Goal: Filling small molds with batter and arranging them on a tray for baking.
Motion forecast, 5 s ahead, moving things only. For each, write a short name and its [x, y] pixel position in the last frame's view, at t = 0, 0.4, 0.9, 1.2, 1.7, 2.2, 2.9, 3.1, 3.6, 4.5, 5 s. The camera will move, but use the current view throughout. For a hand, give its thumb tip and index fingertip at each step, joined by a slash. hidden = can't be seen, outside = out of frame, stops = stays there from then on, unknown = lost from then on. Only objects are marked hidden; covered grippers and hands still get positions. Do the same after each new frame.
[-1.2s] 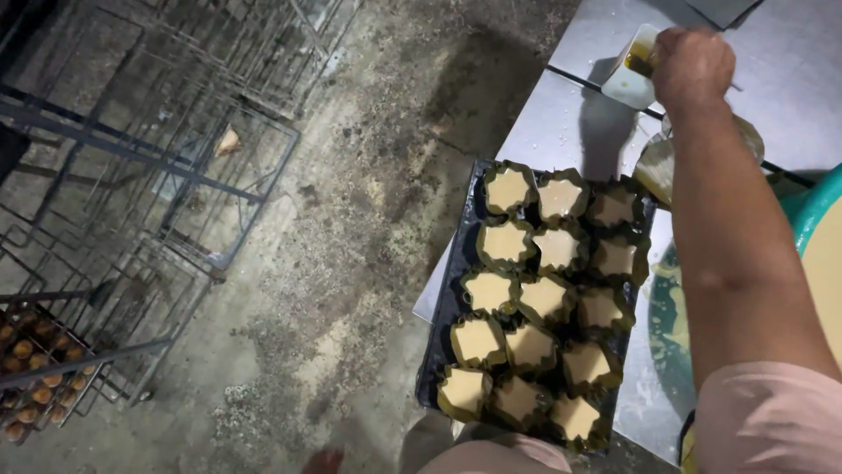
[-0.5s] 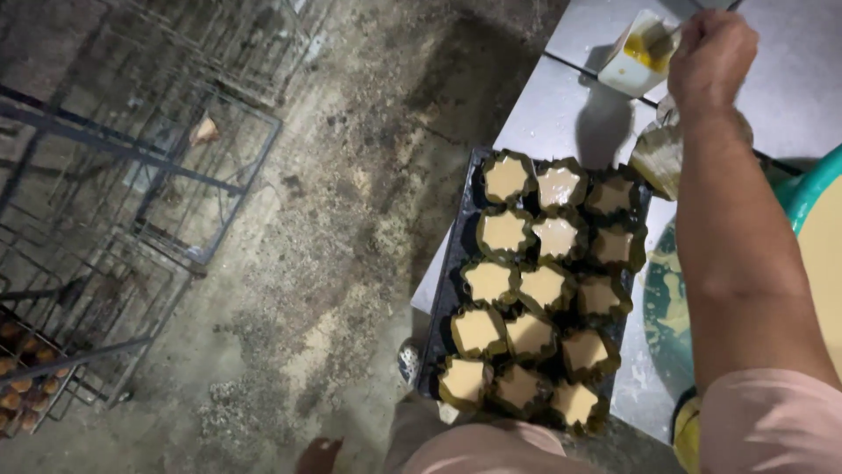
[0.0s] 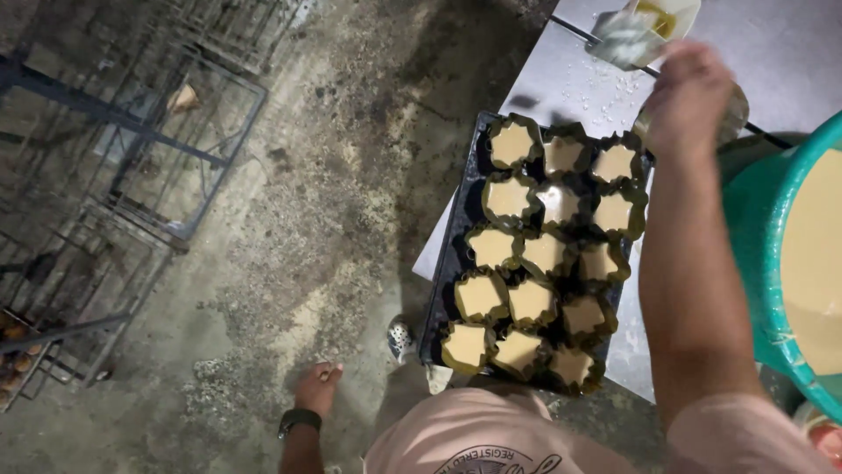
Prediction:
metal cross-shaped scoring tool: [629, 46] [527, 116] [517, 179] [514, 232] [502, 282] [491, 323] [666, 67] [644, 41] [642, 38] [557, 161] [556, 220]
left hand: [340, 366]/[328, 365] [336, 370]/[324, 372] [336, 372]/[326, 373] [333, 373]/[319, 371] [333, 375]/[319, 371] [335, 375]/[320, 371] [338, 369]/[325, 367] [332, 388]/[318, 385] [332, 376]/[318, 375] [330, 356]/[317, 353] [326, 365]/[312, 364]
right hand: [679, 51]/[668, 57] [539, 112]/[542, 106] [530, 183]/[532, 176] [535, 230]/[540, 226] [520, 288]/[524, 289] [521, 335]/[516, 348] [706, 70]/[704, 70] [676, 31]/[677, 27] [678, 30]/[675, 23] [581, 166]/[583, 160] [576, 224]/[577, 219]

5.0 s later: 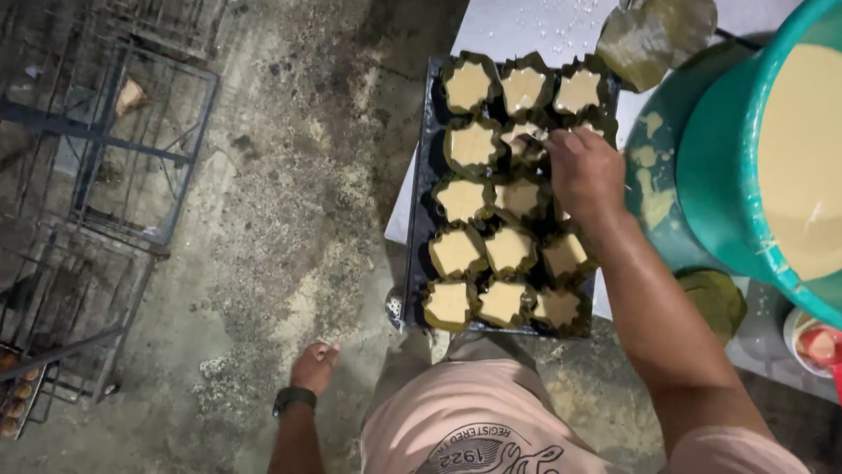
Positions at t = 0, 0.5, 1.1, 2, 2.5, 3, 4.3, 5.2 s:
metal cross-shaped scoring tool: [531, 142] [527, 202] [538, 266] outside outside outside [597, 189] [634, 334]
left hand: [337, 346]/[323, 348] [333, 350]/[318, 346] [327, 358]/[314, 357] [341, 341]/[334, 337] [352, 372]/[350, 369] [338, 338]/[326, 338] [329, 332]/[314, 331] [338, 345]/[318, 339]
right hand: [553, 141]/[553, 136] [549, 211]/[549, 205] [569, 283]/[570, 277] outside outside outside [625, 197]/[627, 206] [658, 352]/[657, 348]

